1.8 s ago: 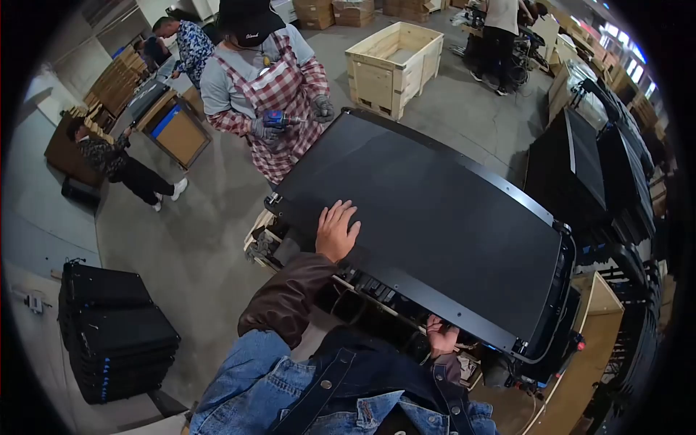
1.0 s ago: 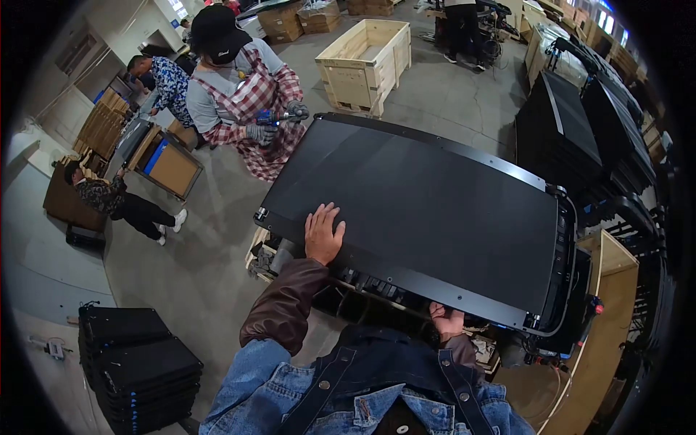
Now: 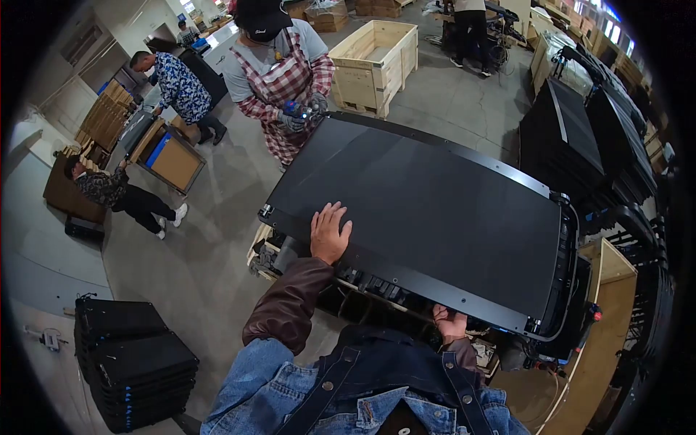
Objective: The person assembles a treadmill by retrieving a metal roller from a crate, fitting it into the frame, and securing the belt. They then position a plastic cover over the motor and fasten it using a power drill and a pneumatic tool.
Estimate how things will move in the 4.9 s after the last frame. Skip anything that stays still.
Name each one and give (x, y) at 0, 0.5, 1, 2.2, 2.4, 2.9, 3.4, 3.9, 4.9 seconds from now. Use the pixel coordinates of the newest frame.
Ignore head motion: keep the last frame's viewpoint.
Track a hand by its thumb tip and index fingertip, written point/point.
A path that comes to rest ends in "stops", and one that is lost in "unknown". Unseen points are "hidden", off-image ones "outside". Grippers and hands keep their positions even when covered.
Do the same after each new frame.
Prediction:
black treadmill deck: (424, 215) (424, 215) (424, 215) (480, 235) (493, 205) (459, 254) (459, 244) stops
blue and red cordless drill: hidden hidden hidden (465, 355) (465, 355) (465, 355) (465, 355) (465, 355) (484, 379)
black L-shaped bracket: hidden hidden hidden hidden hidden hidden (494, 309) (509, 275) (509, 275)
black L-shaped bracket: hidden hidden hidden hidden hidden hidden (491, 285) (505, 228) (505, 228)
left hand: (348, 224)/(344, 209) (348, 224)/(343, 209) (365, 251)/(362, 225) (336, 170)/(368, 110) (434, 78)/(422, 52) (454, 146)/(438, 143) (415, 187)/(415, 173) (333, 242)/(333, 223) (425, 345)/(424, 345)
right hand: (462, 298)/(454, 297) (462, 298)/(454, 295) (463, 299)/(452, 295) (476, 303)/(469, 298) (471, 286)/(478, 278) (479, 335)/(480, 329) (495, 291)/(496, 287) (478, 333)/(489, 327) (489, 403)/(485, 378)

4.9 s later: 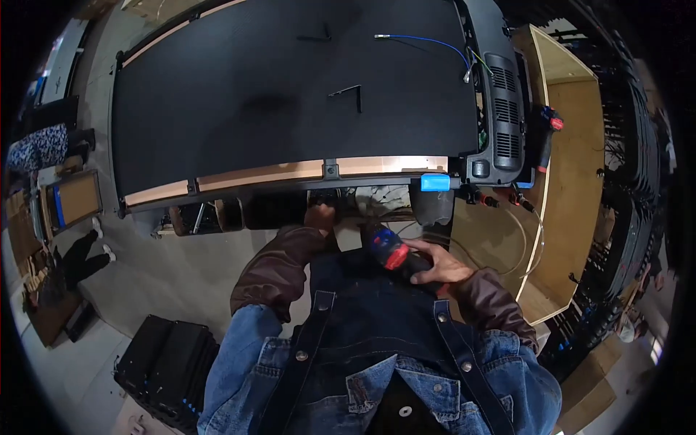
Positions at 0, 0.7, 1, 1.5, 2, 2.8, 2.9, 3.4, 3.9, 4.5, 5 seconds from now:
blue and red cordless drill: (391, 250) (403, 228) (395, 234) (409, 238) (432, 245) (486, 247) (492, 246) (511, 201) (519, 199) (514, 202) (493, 183)
black L-shaped bracket: (353, 94) (353, 94) (353, 94) (353, 94) (353, 94) (361, 108) (386, 140) (404, 161) (421, 161) stops
left hand: (330, 212)/(329, 212) (323, 205)/(323, 198) (316, 217)/(316, 205) (320, 223)/(323, 208) (344, 217)/(342, 197) (372, 103)/(366, 99) (376, 124)/(371, 123) (397, 167)/(387, 168) (427, 154)/(430, 150) (427, 154)/(426, 147) (426, 152)/(425, 146)
right hand: (414, 283)/(400, 244) (396, 260)/(395, 233) (392, 263)/(388, 235) (400, 271)/(394, 241) (414, 269)/(415, 239) (454, 262)/(458, 241) (462, 261)/(465, 240) (491, 223)/(488, 205) (499, 222)/(498, 201) (500, 229)/(501, 204) (494, 212)/(496, 201)

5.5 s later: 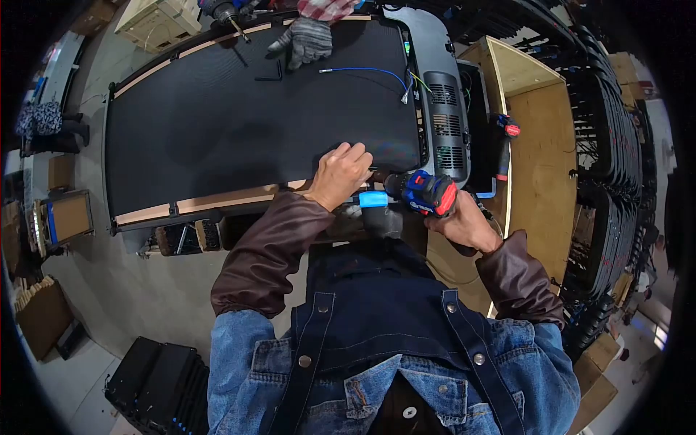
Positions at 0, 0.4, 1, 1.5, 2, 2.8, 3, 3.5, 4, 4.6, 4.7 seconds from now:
blue and red cordless drill: (426, 194) (403, 189) (407, 197) (373, 266) (379, 262) (408, 250) (418, 263) (441, 190) (425, 181) (406, 179) (403, 179)
left hand: (366, 170)/(362, 165) (364, 168)/(361, 167) (331, 221)/(327, 215) (301, 227)/(300, 229) (295, 231)/(295, 231) (332, 243)/(334, 240) (340, 239)/(342, 236) (403, 202)/(422, 210) (388, 196)/(411, 203) (408, 174)/(397, 149) (398, 170)/(389, 149)
right hand: (431, 219)/(432, 206) (428, 204)/(420, 185) (424, 215)/(412, 192) (373, 280)/(370, 261) (376, 284)/(376, 267) (403, 276)/(395, 256) (411, 276)/(405, 252) (441, 217)/(437, 198) (436, 206)/(430, 190) (424, 196)/(418, 179) (424, 194)/(419, 179)

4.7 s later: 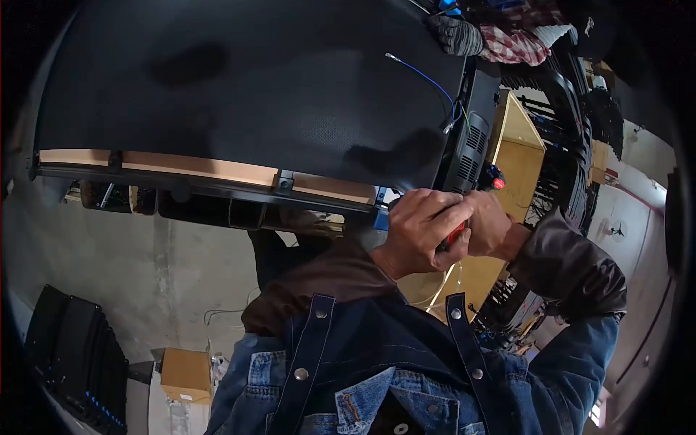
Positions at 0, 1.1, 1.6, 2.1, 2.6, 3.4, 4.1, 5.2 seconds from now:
black treadmill deck: (272, 82) (272, 82) (272, 82) (272, 82) (272, 82) (272, 82) (272, 82) (265, 60)
blue and red cordless drill: (448, 228) (313, 217) (313, 206) hidden hidden hidden hidden hidden
right hand: (451, 242)/(449, 226) (304, 233)/(318, 220) (309, 242)/(326, 228) (282, 206)/(282, 196) (264, 163)/(277, 143) (269, 167)/(305, 135) (262, 171)/(283, 142) (287, 168)/(295, 148)

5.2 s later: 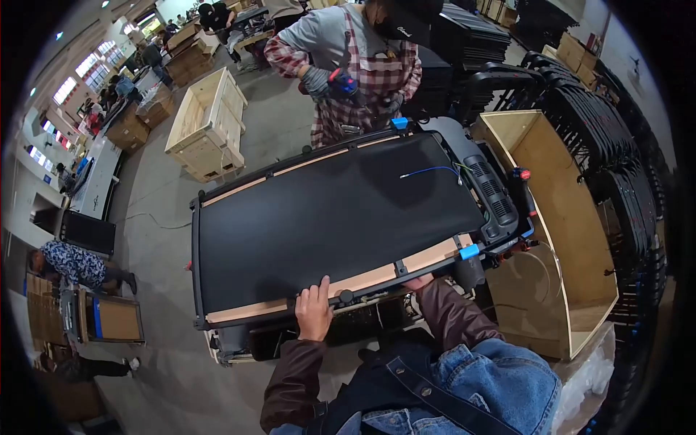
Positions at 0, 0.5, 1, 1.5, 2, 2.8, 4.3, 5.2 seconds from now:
black treadmill deck: (348, 223) (381, 196) (324, 182) (199, 278) (181, 393) (102, 373) (107, 317) (108, 320)
left hand: (328, 310)/(326, 280) (209, 273)/(175, 188) (263, 138)/(222, 108) outside/(90, 387) outside (104, 413)/(106, 411) (110, 350)/(113, 348) (141, 365)/(142, 367)
right hand: (399, 271)/(397, 259) (411, 241)/(380, 241) (360, 226)/(347, 223) (273, 241)/(262, 248) (195, 327)/(189, 330) (99, 329)/(99, 329) (85, 287)/(90, 289) (144, 388)/(147, 390)

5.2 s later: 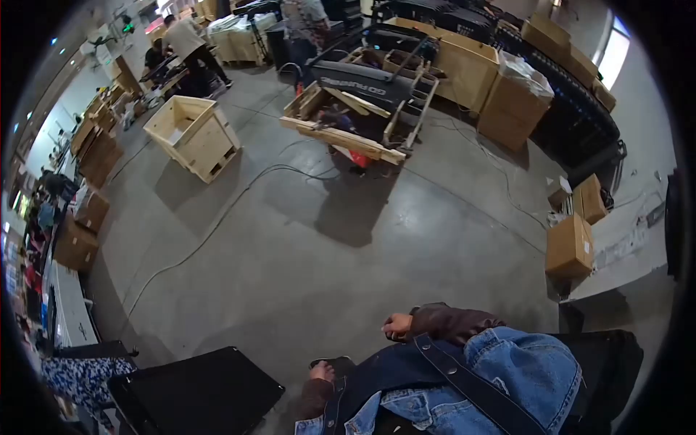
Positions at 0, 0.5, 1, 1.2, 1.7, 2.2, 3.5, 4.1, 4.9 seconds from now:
long black metal bar: hidden hidden hidden hidden hidden (381, 80) (423, 43) (390, 42) (375, 45)
long black metal bar: hidden hidden hidden hidden (381, 84) (391, 64) (440, 17) (398, 31) (395, 33)
left hand: (322, 360)/(326, 361) (403, 296)/(400, 295) (425, 173)/(426, 177) (424, 141)/(425, 145) (406, 87)/(402, 89) (399, 85)/(398, 88) (459, 59)/(458, 64) (409, 48)/(401, 50) (390, 50)/(382, 52)
right hand: (381, 330)/(383, 335) (484, 271)/(482, 274) (489, 184)/(490, 188) (458, 127)/(458, 131) (400, 98)/(392, 91) (416, 70)/(415, 73) (464, 27)/(462, 31) (406, 35)/(401, 35) (408, 38)/(402, 37)

